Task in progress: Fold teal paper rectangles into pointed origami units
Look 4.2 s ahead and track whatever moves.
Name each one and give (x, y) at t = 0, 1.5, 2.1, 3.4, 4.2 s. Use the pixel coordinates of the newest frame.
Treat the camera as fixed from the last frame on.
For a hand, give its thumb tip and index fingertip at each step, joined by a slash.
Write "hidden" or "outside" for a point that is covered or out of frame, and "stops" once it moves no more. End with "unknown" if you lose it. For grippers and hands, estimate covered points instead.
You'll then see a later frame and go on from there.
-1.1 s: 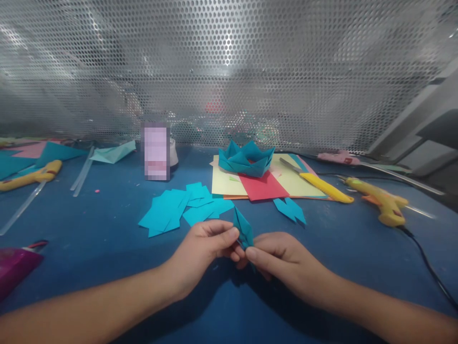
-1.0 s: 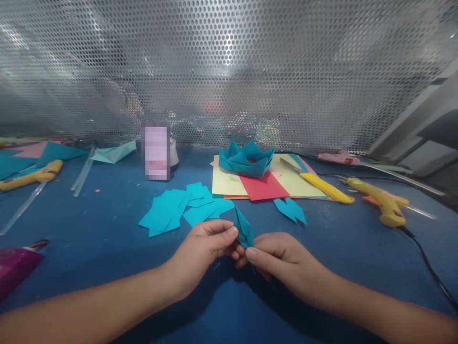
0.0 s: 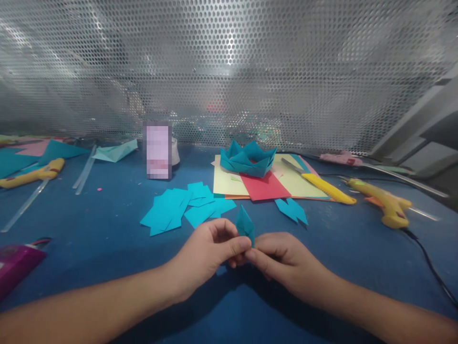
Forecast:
pointed teal origami unit: (246, 230) (251, 232) (247, 235) (255, 233) (256, 231)
left hand: (260, 239)/(238, 245) (258, 236)/(243, 244) (254, 234)/(240, 232) (248, 247)/(251, 239) (251, 247)/(239, 236)
right hand: (243, 252)/(250, 280) (244, 256)/(259, 284) (243, 246)/(252, 257) (244, 249)/(254, 252) (246, 240)/(262, 253)

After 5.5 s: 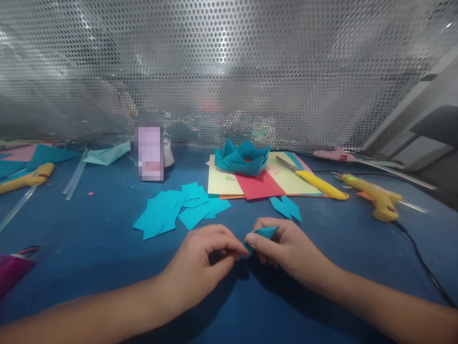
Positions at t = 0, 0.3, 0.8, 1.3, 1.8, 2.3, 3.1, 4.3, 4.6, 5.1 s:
pointed teal origami unit: (259, 236) (260, 235) (250, 235) (248, 237) (247, 233) (245, 231) (244, 236) stops
left hand: (235, 253)/(250, 259) (236, 253)/(253, 255) (235, 247)/(242, 248) (238, 252)/(249, 246) (236, 248)/(246, 235) (231, 246)/(247, 231) (230, 251)/(253, 236) (228, 253)/(253, 231) (229, 253)/(258, 223) (224, 254)/(260, 226)
right hand: (238, 242)/(257, 249) (240, 240)/(256, 251) (254, 215)/(252, 256) (250, 221)/(253, 255) (258, 214)/(237, 224) (252, 220)/(245, 231) (245, 230)/(258, 246) (257, 213)/(245, 225) (255, 222)/(244, 218) (253, 221)/(250, 225)

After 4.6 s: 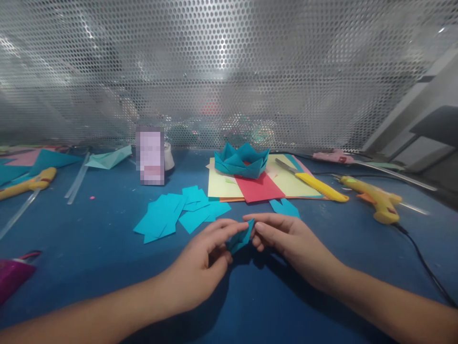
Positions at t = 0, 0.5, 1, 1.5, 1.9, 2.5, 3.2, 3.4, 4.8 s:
pointed teal origami unit: (241, 238) (242, 240) (244, 243) (244, 240) (246, 242) (251, 237) (247, 246) (247, 245) (266, 204)
left hand: (228, 256)/(255, 226) (223, 257)/(258, 229) (224, 257)/(262, 231) (228, 258)/(257, 228) (227, 260)/(261, 230) (227, 261)/(264, 242) (230, 263)/(259, 243) (233, 265)/(255, 241) (230, 251)/(240, 250)
right hand: (252, 225)/(242, 221) (251, 225)/(248, 228) (251, 225)/(253, 235) (255, 225)/(255, 233) (254, 226)/(256, 234) (253, 228)/(261, 236) (256, 214)/(261, 238) (261, 213)/(261, 232) (269, 212)/(263, 214)

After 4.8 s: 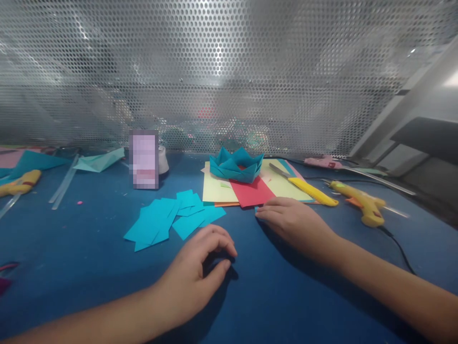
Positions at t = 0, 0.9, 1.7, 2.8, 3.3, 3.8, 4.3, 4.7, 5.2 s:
teal paper rectangle: (150, 222) (150, 222) (151, 221) (228, 250) (232, 255) (234, 246) (238, 249) (239, 252) (239, 253)
left hand: (224, 260)/(234, 259) (209, 252)/(229, 248) (198, 227)/(189, 202) (213, 251)/(212, 259) (227, 274)/(219, 271) (225, 259)/(227, 258) (236, 265)/(226, 249) (239, 257)/(227, 251) (240, 259)/(223, 250)
right hand: (264, 218)/(257, 220) (273, 223)/(267, 227) (258, 240)/(245, 249) (247, 248)/(238, 230) (257, 247)/(240, 262) (247, 255)/(245, 257) (232, 269)/(235, 263) (232, 261)/(236, 261) (233, 253)/(249, 260)

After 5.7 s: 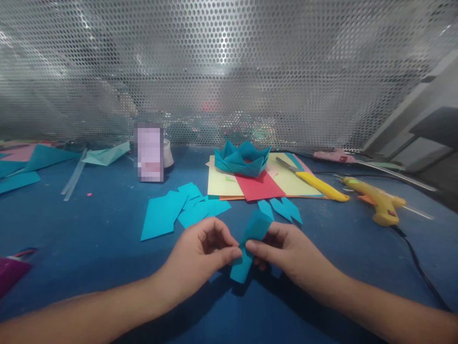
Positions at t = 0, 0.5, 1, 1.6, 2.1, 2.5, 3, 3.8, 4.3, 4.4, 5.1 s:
teal paper rectangle: (250, 246) (246, 248) (247, 253) (238, 242) (233, 241) (230, 245) (226, 241) (225, 240) (225, 240) (226, 240) (228, 245)
left hand: (248, 252)/(228, 245) (238, 251)/(246, 249) (239, 257)/(247, 240) (234, 247)/(239, 233) (227, 242)/(237, 231) (224, 241)/(239, 236) (218, 262)/(232, 235) (212, 259)/(230, 236) (220, 257)/(231, 237) (223, 260)/(231, 237) (220, 262)/(229, 242)
right hand: (241, 247)/(253, 252) (245, 238)/(264, 252) (248, 225)/(264, 244) (253, 233)/(262, 224) (242, 268)/(227, 265) (240, 271)/(224, 268) (239, 269)/(221, 265) (238, 271)/(220, 265) (238, 272)/(220, 266) (239, 271)/(221, 265) (247, 228)/(235, 217)

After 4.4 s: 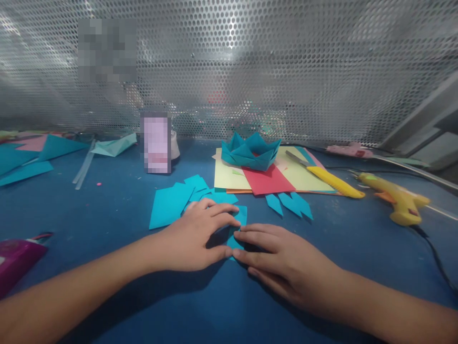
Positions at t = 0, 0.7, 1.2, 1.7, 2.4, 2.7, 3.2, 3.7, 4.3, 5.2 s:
teal paper rectangle: (237, 232) (239, 238) (239, 237) (237, 239) (241, 244) (251, 238) (249, 230) (247, 229) (247, 225) (244, 224)
left hand: (235, 253)/(242, 230) (230, 255)/(240, 235) (232, 255)/(239, 233) (247, 280)/(237, 210) (245, 274)/(246, 234) (239, 257)/(240, 247) (235, 251)/(239, 248) (229, 243)/(239, 248) (223, 247)/(242, 257) (221, 243)/(237, 255)
right hand: (251, 265)/(232, 258) (260, 221)/(246, 210) (267, 284)/(247, 280) (254, 242)/(229, 223) (255, 249)/(248, 253) (262, 246)/(252, 254) (253, 256)/(247, 256) (249, 252)/(249, 252) (254, 248)/(248, 254) (251, 242)/(241, 246)

